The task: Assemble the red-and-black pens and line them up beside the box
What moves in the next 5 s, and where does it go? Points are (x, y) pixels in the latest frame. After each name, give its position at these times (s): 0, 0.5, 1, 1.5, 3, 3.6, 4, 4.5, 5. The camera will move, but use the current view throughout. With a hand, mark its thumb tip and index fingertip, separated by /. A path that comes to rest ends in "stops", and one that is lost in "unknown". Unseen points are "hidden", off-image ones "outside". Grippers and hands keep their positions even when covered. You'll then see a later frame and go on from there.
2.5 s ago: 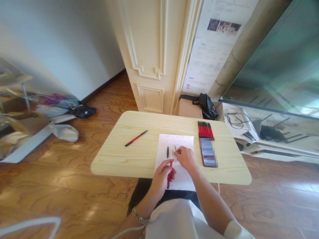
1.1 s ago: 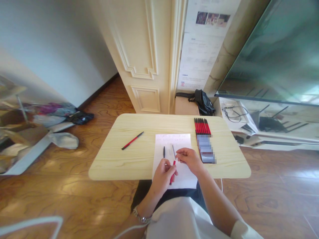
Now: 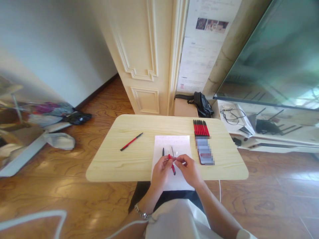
red pen barrel: (172, 166) (182, 155) (181, 150) (182, 154) (181, 149) (175, 159) (166, 162) (165, 160) (170, 164)
left hand: (172, 160)/(173, 158) (176, 161)/(176, 156) (173, 170)/(175, 168) (170, 172)/(172, 170) (172, 170)/(173, 169) (175, 162)/(177, 157) (169, 163)/(171, 164) (168, 162)/(170, 163) (173, 165)/(175, 163)
right hand: (177, 161)/(176, 161) (182, 156)/(182, 153) (183, 153)/(181, 152) (189, 156)/(186, 153) (179, 147)/(182, 148) (177, 155)/(175, 154) (180, 150)/(177, 148) (178, 151)/(176, 152) (178, 155)/(174, 155)

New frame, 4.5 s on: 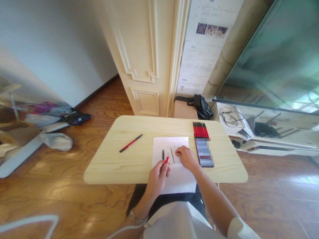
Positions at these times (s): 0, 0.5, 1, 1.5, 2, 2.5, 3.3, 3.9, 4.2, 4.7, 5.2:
thin pen ink refill: (172, 155) (172, 155) (172, 155) (172, 155) (170, 150) (177, 150) (172, 158) (168, 157) (165, 156) (172, 156) (173, 157)
small metal pen spring: (168, 154) (168, 154) (168, 154) (168, 154) (168, 154) (168, 154) (168, 154) (172, 152) (174, 151) (178, 148) (176, 151)
right hand: (178, 153)/(176, 154) (178, 158)/(175, 158) (178, 160)/(173, 162) (175, 157)/(171, 154) (173, 151)/(174, 153) (179, 146)/(177, 145) (173, 157)/(171, 158) (172, 155)/(171, 153) (171, 154)/(171, 156) (181, 147)/(180, 145) (179, 149)/(178, 149)

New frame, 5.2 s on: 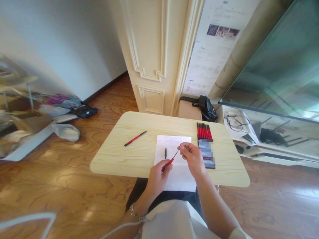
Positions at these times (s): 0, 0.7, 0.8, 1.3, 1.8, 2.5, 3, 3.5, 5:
red pen barrel: (168, 163) (161, 164) (160, 163) (164, 162) (167, 163) (170, 170) (173, 163) stops
black pen grip tip: (165, 153) (165, 153) (166, 151) (177, 144) (180, 144) (175, 158) (178, 155) (179, 157) (175, 155)
thin pen ink refill: (176, 154) (166, 155) (166, 154) (171, 153) (174, 153) hidden hidden hidden hidden
small metal pen spring: (179, 149) (175, 149) (175, 149) (172, 149) hidden hidden hidden hidden hidden
left hand: (172, 165)/(174, 163) (165, 165)/(166, 162) (163, 165)/(165, 162) (168, 164)/(169, 161) (170, 165)/(172, 162) (173, 167)/(176, 168) (176, 164)/(176, 164) (177, 166)/(177, 166) (175, 164)/(175, 165)
right hand: (182, 147)/(181, 146) (169, 151)/(169, 152) (165, 151)/(168, 153) (181, 140)/(180, 138) (184, 141)/(184, 140) (178, 153)/(176, 151) (177, 151)/(180, 155) (180, 151)/(181, 153) (179, 150)/(175, 149)

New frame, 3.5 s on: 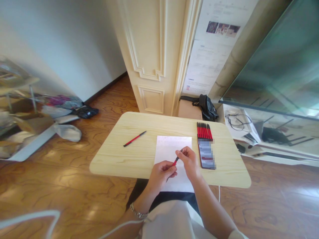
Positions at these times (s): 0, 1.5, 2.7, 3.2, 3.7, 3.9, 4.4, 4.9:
red pen barrel: (173, 165) (172, 164) (173, 157) (196, 153) (197, 152) (198, 149) (203, 148) (191, 147)
black pen grip tip: (177, 158) (174, 156) (159, 162) (188, 164) (188, 162) (189, 161) (193, 159) (181, 144)
left hand: (176, 167)/(176, 166) (174, 165)/(174, 165) (173, 161)/(173, 157) (173, 166)/(169, 157) (172, 166)/(169, 159) (172, 166)/(169, 159) (173, 161)/(174, 156) (174, 155)/(177, 150)
right hand: (179, 151)/(180, 153) (178, 151)/(174, 150) (182, 155)/(179, 155) (204, 143)/(198, 149) (204, 141)/(200, 146) (206, 141)/(200, 145) (204, 139)/(200, 143) (195, 142)/(188, 143)

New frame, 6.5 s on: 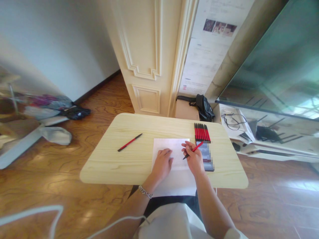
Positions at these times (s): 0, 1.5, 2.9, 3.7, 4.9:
red pen barrel: (196, 148) (187, 166) (211, 136) stops
black pen grip tip: (186, 157) (177, 154) hidden hidden hidden
red-and-black pen: (130, 142) (130, 142) (130, 142) (147, 149) (168, 161)
left hand: (172, 158)/(175, 152) (182, 161)/(183, 159) (144, 151)/(144, 149) (146, 154)/(146, 153) (165, 166)/(163, 169)
right hand: (188, 146)/(187, 143) (189, 170)/(187, 167) (190, 145)/(188, 143) (177, 157)/(175, 153) (175, 153)/(175, 154)

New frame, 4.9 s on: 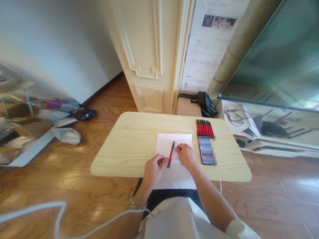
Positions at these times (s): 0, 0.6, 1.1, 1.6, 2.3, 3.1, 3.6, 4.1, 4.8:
left hand: (167, 159)/(166, 162) (168, 159)/(168, 159) (175, 156)/(177, 158) (176, 156)/(179, 160) (176, 158)/(178, 160) (176, 158)/(179, 159) (176, 158)/(178, 158) (176, 159)/(178, 155) (173, 161)/(176, 159)
right hand: (177, 148)/(177, 148) (172, 143)/(175, 149) (176, 146)/(172, 146) (178, 144)/(174, 147) (178, 144)/(175, 145) (178, 145)/(175, 145) (176, 146)/(175, 147) (178, 147)/(175, 146) (179, 139)/(177, 138)

